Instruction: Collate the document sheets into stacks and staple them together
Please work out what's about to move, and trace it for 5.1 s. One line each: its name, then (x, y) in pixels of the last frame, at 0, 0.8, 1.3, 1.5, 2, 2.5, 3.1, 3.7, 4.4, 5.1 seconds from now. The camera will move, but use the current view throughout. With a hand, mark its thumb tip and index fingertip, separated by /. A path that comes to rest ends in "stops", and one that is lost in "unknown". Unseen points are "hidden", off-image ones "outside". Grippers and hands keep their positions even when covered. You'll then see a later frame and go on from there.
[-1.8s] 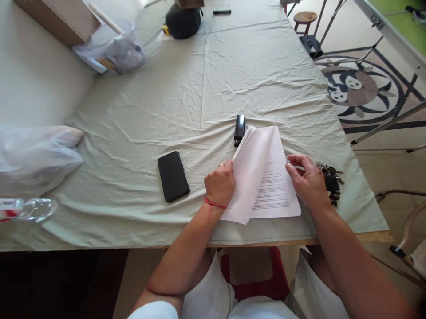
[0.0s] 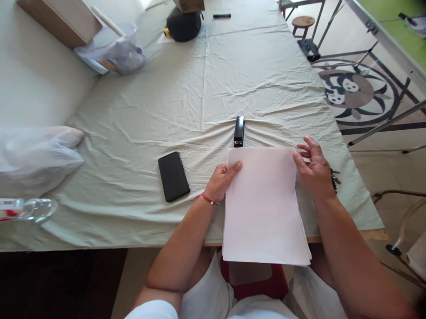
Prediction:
stack of white document sheets: (264, 204) (262, 207) (263, 210) (265, 199) (265, 211) (264, 210) (265, 212) (266, 209) (268, 211) (271, 211)
left hand: (245, 163)/(246, 171) (246, 164)/(248, 171) (246, 164)/(247, 171) (239, 159)/(242, 164) (227, 161)/(231, 145) (215, 153)/(228, 161) (216, 154)/(229, 164) (235, 160)/(233, 160) (235, 160)/(235, 155) (239, 162)/(238, 151)
right hand: (293, 154)/(301, 137) (286, 155)/(278, 151) (287, 154)/(283, 151) (289, 152)/(287, 147) (279, 165)/(277, 169) (281, 157)/(275, 159) stops

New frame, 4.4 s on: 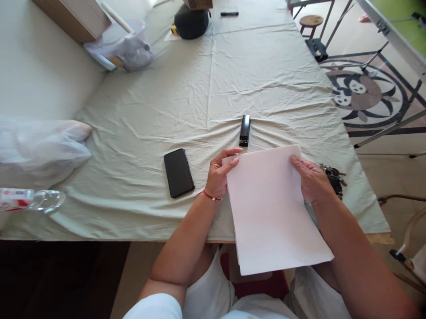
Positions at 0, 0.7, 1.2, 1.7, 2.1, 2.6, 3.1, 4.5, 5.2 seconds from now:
stack of white document sheets: (273, 210) (276, 210) (274, 207) (274, 209) (273, 211) (272, 202) (274, 192) (276, 183) (267, 170)
left hand: (241, 158)/(241, 153) (245, 160)/(244, 150) (250, 161)/(249, 169) (249, 163)/(248, 170) (249, 162)/(249, 169) (244, 158)/(244, 161) (238, 152)/(236, 161) (244, 156)/(242, 168) (233, 157)/(234, 164)
right hand: (289, 157)/(282, 158) (290, 157)/(282, 158) (295, 153)/(302, 134) (297, 150)/(287, 142) (292, 153)/(284, 146) (287, 160)/(283, 165) (292, 157)/(290, 159) (297, 152)/(296, 153) (287, 161)/(287, 158)

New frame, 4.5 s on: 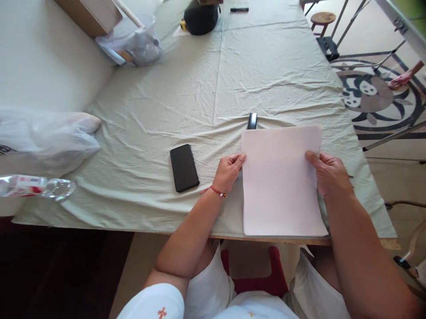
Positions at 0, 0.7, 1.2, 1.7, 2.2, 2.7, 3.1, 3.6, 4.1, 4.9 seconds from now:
stack of white document sheets: (282, 182) (272, 169) (275, 164) (278, 165) (279, 165) (278, 167) (277, 169) (276, 170) (274, 168) (271, 168)
left hand: (250, 153)/(247, 165) (238, 154)/(239, 161) (242, 155)/(242, 164) (249, 154)/(239, 167) (248, 152)/(239, 166) (249, 154)/(239, 167) (247, 155)/(243, 163) (243, 158)/(244, 164) (243, 159)/(243, 167) (240, 159)/(241, 167)
right hand: (305, 151)/(303, 152) (293, 160)/(293, 158) (300, 154)/(299, 156) (306, 151)/(302, 148) (314, 144)/(309, 151) (313, 145)/(309, 151) (307, 148)/(305, 152) (300, 159)/(298, 162) (298, 160)/(298, 160) (304, 162)/(302, 160)

